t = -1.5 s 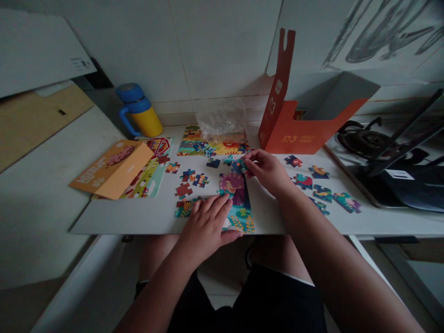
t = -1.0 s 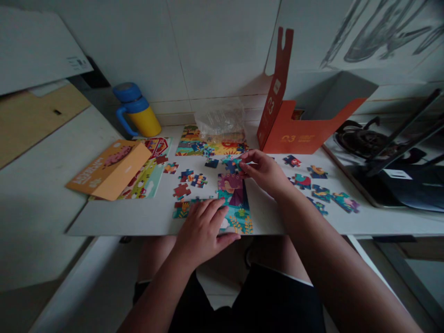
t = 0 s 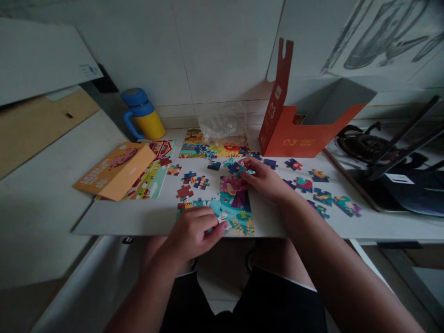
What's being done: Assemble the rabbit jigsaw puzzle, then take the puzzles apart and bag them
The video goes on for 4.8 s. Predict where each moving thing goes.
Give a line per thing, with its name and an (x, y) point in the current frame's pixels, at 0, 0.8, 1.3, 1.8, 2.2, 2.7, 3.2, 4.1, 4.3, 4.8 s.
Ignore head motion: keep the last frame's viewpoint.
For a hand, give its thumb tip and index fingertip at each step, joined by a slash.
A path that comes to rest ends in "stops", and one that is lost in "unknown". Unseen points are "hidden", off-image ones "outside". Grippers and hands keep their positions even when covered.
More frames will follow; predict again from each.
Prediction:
dark teal puzzle piece: (238, 169) (215, 180) stops
teal and purple puzzle section: (348, 206) (348, 206) (348, 206) (348, 206) (348, 206) (348, 206) (348, 206) (346, 203) (345, 202) (223, 214)
left hand: (224, 223)/(212, 237) (216, 170)/(220, 171) (215, 174)/(218, 174) (217, 176)/(218, 174) (209, 184)/(207, 174) (209, 179)/(211, 174) (218, 185)/(221, 184) (212, 168)/(214, 172) (202, 157)/(203, 160) (202, 156)/(202, 161)
right hand: (239, 175)/(239, 166) (239, 169)/(240, 167) (233, 183)/(232, 184) (234, 183)/(233, 185) (233, 184)/(232, 185) (233, 184)/(231, 186) (232, 184)/(231, 186) (345, 209)/(353, 211) (345, 210)/(361, 211) (238, 230)/(244, 222)

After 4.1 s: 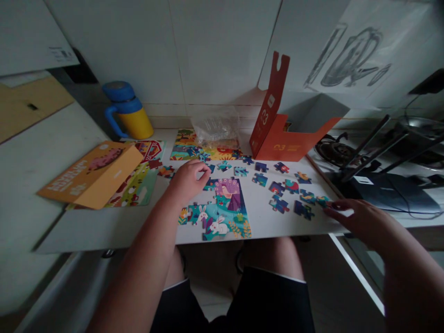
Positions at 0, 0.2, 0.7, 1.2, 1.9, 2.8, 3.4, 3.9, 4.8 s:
teal and purple puzzle section: (326, 203) (325, 202) (221, 220) (190, 234) hidden (204, 230) (209, 228) (203, 229) (203, 229)
left hand: (209, 172)/(210, 176) (199, 161)/(199, 164) (199, 159)/(198, 165) (197, 160)/(197, 168) (192, 250)/(198, 237) (187, 246)/(201, 239) (195, 243)/(206, 235) (172, 235)/(180, 226) (176, 224)/(178, 220)
right hand: (325, 208)/(332, 209) (325, 209)/(338, 209) (238, 234)/(242, 226) (194, 233)/(197, 228) (205, 231)/(201, 226) (220, 239)/(214, 229) (225, 236)/(219, 225) (241, 219)/(236, 212) (241, 215)/(239, 212)

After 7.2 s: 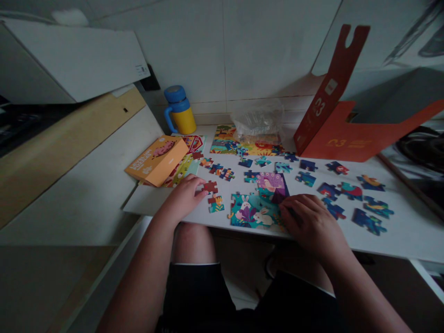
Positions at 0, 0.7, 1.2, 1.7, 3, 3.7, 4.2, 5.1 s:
red-brown puzzle piece: (210, 187) (211, 187) (209, 184) (210, 188) hidden (282, 206) (283, 205) (279, 196)
left hand: (206, 191)/(207, 186) (207, 194)/(206, 186) (205, 181)/(205, 179) (212, 182)/(214, 181) (270, 220)/(281, 223) (207, 189)/(209, 185) (205, 179)/(206, 175) (208, 166)/(204, 162)
right hand: (282, 210)/(281, 210) (282, 210)/(282, 210) (282, 210)/(282, 210) (283, 210)/(282, 210) (282, 226)/(280, 221) (286, 206)/(286, 209) (287, 201)/(289, 195) (285, 204)/(283, 197)

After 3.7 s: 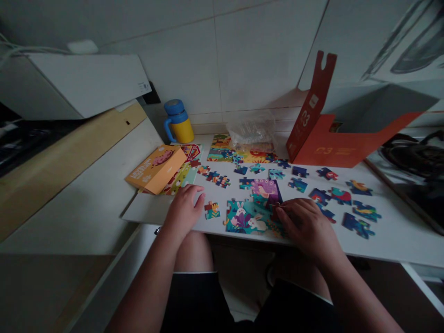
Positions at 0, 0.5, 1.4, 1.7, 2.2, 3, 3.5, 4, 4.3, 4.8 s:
red-brown puzzle piece: (275, 212) (276, 211) (273, 203) (273, 203) (273, 203) hidden hidden hidden hidden hidden
teal puzzle piece with orange leaves: (212, 210) (212, 210) (212, 210) (212, 210) (211, 218) (218, 221) (218, 222) (221, 223) hidden hidden
left hand: (204, 196)/(206, 193) (202, 187)/(203, 183) (206, 174)/(202, 170) (217, 214)/(215, 201) (214, 229)/(218, 215) (222, 233)/(225, 218) (221, 235)/(223, 218) (225, 235)/(229, 221) (227, 235)/(233, 224) (229, 236)/(238, 223)
right hand: (279, 211)/(279, 215) (280, 207)/(282, 201) (278, 210)/(277, 203) (278, 210)/(277, 204) (278, 210)/(277, 204) (265, 236)/(262, 216) (265, 232)/(262, 215) (266, 232)/(262, 215) (265, 233)/(262, 215) (266, 231)/(261, 211)

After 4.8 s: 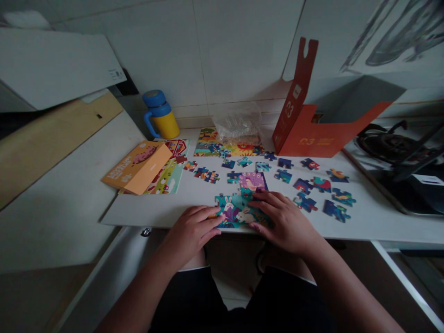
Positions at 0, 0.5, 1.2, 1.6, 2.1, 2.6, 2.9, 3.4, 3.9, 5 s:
orange and red puzzle piece: (190, 166) (190, 166) (190, 166) (191, 166) (193, 167) (191, 164) (202, 183) (203, 203) (205, 204) (207, 202)
left hand: (217, 232)/(226, 219) (212, 225)/(221, 218) (191, 174)/(186, 173) (196, 167)/(186, 165) (195, 168)/(183, 167) (196, 165)/(188, 164) (201, 183)/(197, 178) (201, 202)/(201, 198) (205, 204)/(204, 199) (208, 229)/(213, 211)

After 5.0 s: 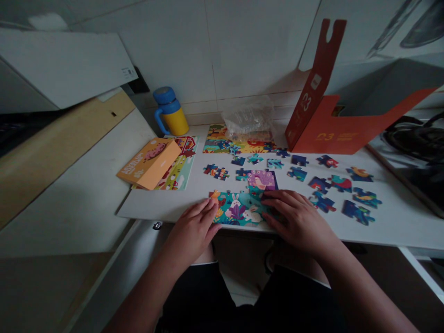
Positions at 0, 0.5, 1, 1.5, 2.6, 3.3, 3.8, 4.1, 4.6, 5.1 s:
red-brown puzzle piece: hidden hidden hidden hidden hidden (277, 205) (276, 201) (277, 201) (226, 208) (202, 183)
navy and red puzzle piece: (210, 170) (210, 170) (207, 166) (212, 185) stops
left hand: (217, 225)/(223, 208) (212, 176)/(211, 168) (209, 178)/(209, 167) (216, 181)/(221, 174) (219, 187)/(223, 182) (207, 205)/(210, 203) (214, 224)/(214, 216) (214, 225)/(214, 217) (219, 207)/(220, 199) (199, 182)/(198, 177)
right hand: (267, 215)/(262, 205) (268, 215)/(262, 205) (268, 214)/(262, 204) (267, 214)/(262, 204) (267, 214)/(263, 205) (292, 214)/(292, 200) (273, 206)/(284, 198) (276, 204)/(282, 196) (231, 204)/(232, 206) (262, 193)/(262, 194)

